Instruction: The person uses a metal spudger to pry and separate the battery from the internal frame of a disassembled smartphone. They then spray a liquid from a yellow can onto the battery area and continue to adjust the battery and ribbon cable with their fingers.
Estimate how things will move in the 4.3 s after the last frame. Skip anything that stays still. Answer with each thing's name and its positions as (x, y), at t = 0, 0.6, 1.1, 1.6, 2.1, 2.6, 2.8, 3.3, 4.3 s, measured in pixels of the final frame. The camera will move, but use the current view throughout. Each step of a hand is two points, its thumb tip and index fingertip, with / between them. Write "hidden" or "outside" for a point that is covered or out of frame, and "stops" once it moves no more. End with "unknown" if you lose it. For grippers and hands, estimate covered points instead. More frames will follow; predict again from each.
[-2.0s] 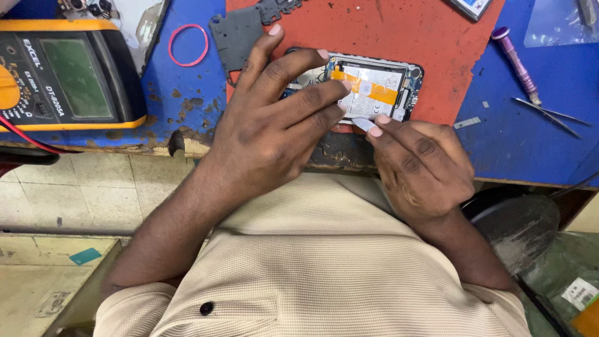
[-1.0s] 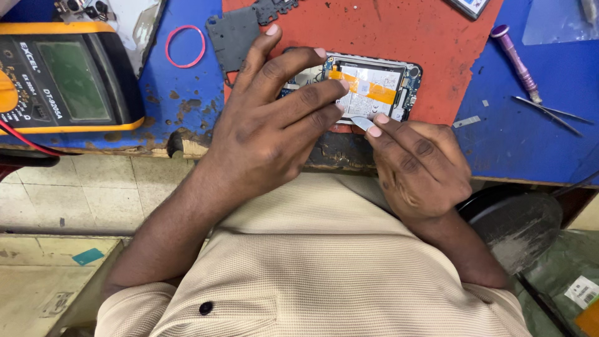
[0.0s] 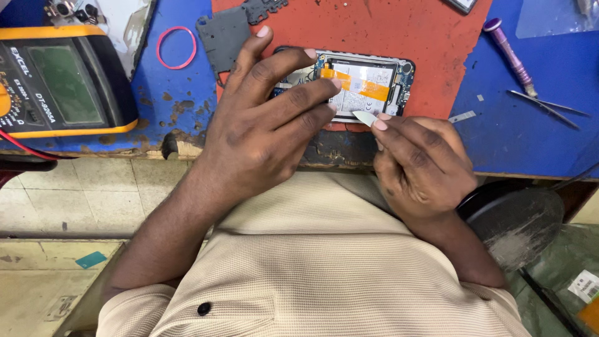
disassembled smartphone: (343, 87) (344, 88) (353, 85) (352, 81) (351, 80) (351, 81) (351, 81) (351, 82) (349, 76)
flat metal pry blade: (366, 118) (377, 122) (379, 118) (375, 115) (374, 117) (376, 119) (374, 119) (371, 120) (416, 110)
left hand: (316, 121)/(325, 113) (321, 125)/(337, 69) (339, 137)/(337, 91) (337, 133)/(336, 104) (337, 132)/(336, 105) (336, 133)/(335, 106) (336, 133)/(335, 106) (336, 134)/(334, 107) (348, 106)/(340, 97)
right hand: (387, 135)/(381, 123) (399, 129)/(404, 120) (406, 120)/(406, 109) (399, 116)/(397, 104) (401, 117)/(398, 108) (403, 116)/(397, 109) (400, 119)/(397, 111) (397, 117)/(393, 107) (448, 111)/(443, 109)

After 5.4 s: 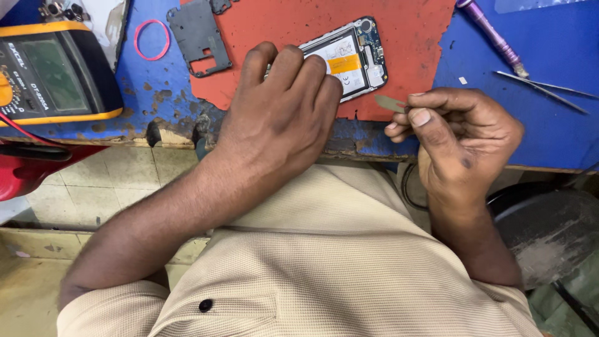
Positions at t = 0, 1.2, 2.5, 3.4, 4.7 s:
flat metal pry blade: (391, 104) (341, 114) (342, 111) (341, 116) (342, 108)
left hand: (321, 103)/(312, 94) (303, 125)/(317, 108) (302, 124)/(319, 95) (313, 127)/(321, 105) (305, 128)/(321, 92)
right hand: (421, 107)/(417, 105) (358, 125)/(364, 117) (353, 121)/(359, 117) (360, 127)/(358, 124) (350, 115)/(359, 124)

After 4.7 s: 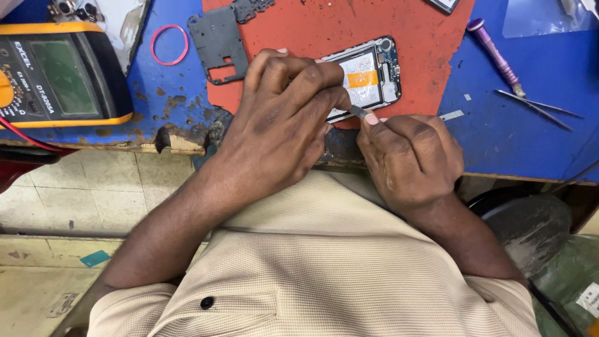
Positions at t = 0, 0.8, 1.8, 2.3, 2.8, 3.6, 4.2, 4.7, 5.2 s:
disassembled smartphone: (337, 82) (333, 88) (333, 90) (336, 88) (333, 99) (336, 98) (324, 102) stops
flat metal pry blade: (358, 111) (361, 122) (353, 125) (383, 101) (395, 99) (401, 98) (382, 86) (344, 73) (347, 69)
left hand: (320, 130)/(340, 95) (320, 130)/(329, 90) (292, 96)/(304, 84) (330, 132)/(328, 67) (316, 134)/(332, 70) (309, 104)/(305, 83) (306, 98)/(302, 78) (304, 99)/(299, 85) (314, 97)/(302, 82)
right hand: (363, 119)/(375, 127) (380, 126)/(386, 130) (376, 140)/(369, 136) (399, 102)/(405, 103) (414, 107)/(420, 101) (420, 103)/(430, 99) (399, 97)/(397, 84) (368, 60)/(363, 57) (374, 56)/(364, 54)

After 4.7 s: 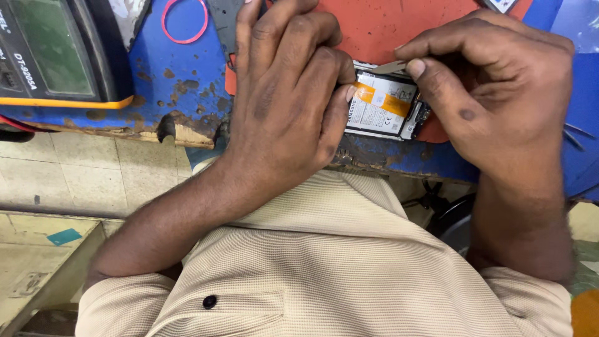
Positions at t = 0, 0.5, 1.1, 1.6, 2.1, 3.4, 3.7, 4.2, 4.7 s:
disassembled smartphone: (361, 98) (364, 94) (360, 95) (373, 105) (359, 104) (353, 101) (354, 99) (350, 102) (355, 104)
flat metal pry blade: (389, 67) (395, 63) (535, 18) stops
metal tweezers: (577, 135) (577, 135) (577, 135) (595, 116) (475, 114) (477, 96) (473, 93) (470, 84) (474, 85)
left hand: (342, 93)/(341, 76) (354, 91)/(344, 73) (340, 129)/(355, 50) (340, 140)/(361, 82) (335, 133)/(351, 83) (330, 119)/(344, 82) (329, 119)/(344, 82) (328, 118)/(350, 86) (330, 125)/(341, 101)
right hand: (419, 55)/(415, 51) (428, 51)/(418, 48) (585, 101)/outside (554, 124)/(585, 110) (421, 109)/(445, 98) (430, 92)/(458, 83) (426, 89)/(457, 79) (420, 84)/(460, 73) (421, 89)/(460, 75)

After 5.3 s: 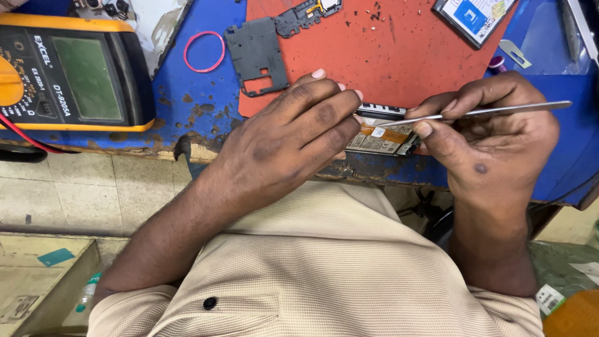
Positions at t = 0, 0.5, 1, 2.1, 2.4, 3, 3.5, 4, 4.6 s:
disassembled smartphone: (367, 128) (366, 128) (361, 129) (356, 124) stops
metal tweezers: (473, 113) (481, 117) (389, 161) (383, 166) (384, 169) (378, 169) (379, 173) (377, 180) (380, 189)
left hand: (342, 145)/(353, 121) (341, 146)/(350, 123) (343, 157)/(348, 117) (342, 160)/(343, 109) (340, 160)/(343, 109) (340, 156)/(346, 108) (342, 153)/(342, 117) (345, 157)/(347, 117) (341, 162)/(346, 118)
right hand: (427, 118)/(460, 104) (437, 120)/(465, 106) (366, 116)/(373, 104) (365, 122)/(366, 110) (369, 126)/(370, 117) (368, 126)/(371, 124) (368, 132)/(367, 126) (365, 139)/(367, 134) (373, 150)/(376, 146)

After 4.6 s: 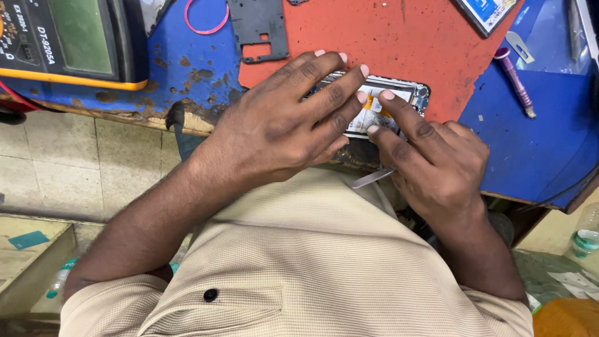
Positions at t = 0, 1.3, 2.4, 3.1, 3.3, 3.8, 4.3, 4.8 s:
metal tweezers: (381, 175) (388, 126) (479, 96) (534, 101) (535, 103) (531, 100) (510, 120) (480, 124)
small clear adhesive scrap: hidden hidden (420, 100) (468, 105) (471, 106) (491, 84) hidden hidden
left hand: (343, 145)/(354, 98) (341, 139)/(350, 95) (337, 143)/(354, 96) (337, 139)/(362, 92) (341, 147)/(367, 89) (352, 147)/(374, 86) (354, 151)/(376, 92) (351, 153)/(381, 92)
right hand: (376, 136)/(380, 131) (370, 124)/(394, 134) (440, 93)/(450, 94) (481, 100)/(495, 98) (488, 101)/(496, 101) (497, 115)/(506, 111) (573, 124)/(526, 117) (433, 108)/(454, 112)

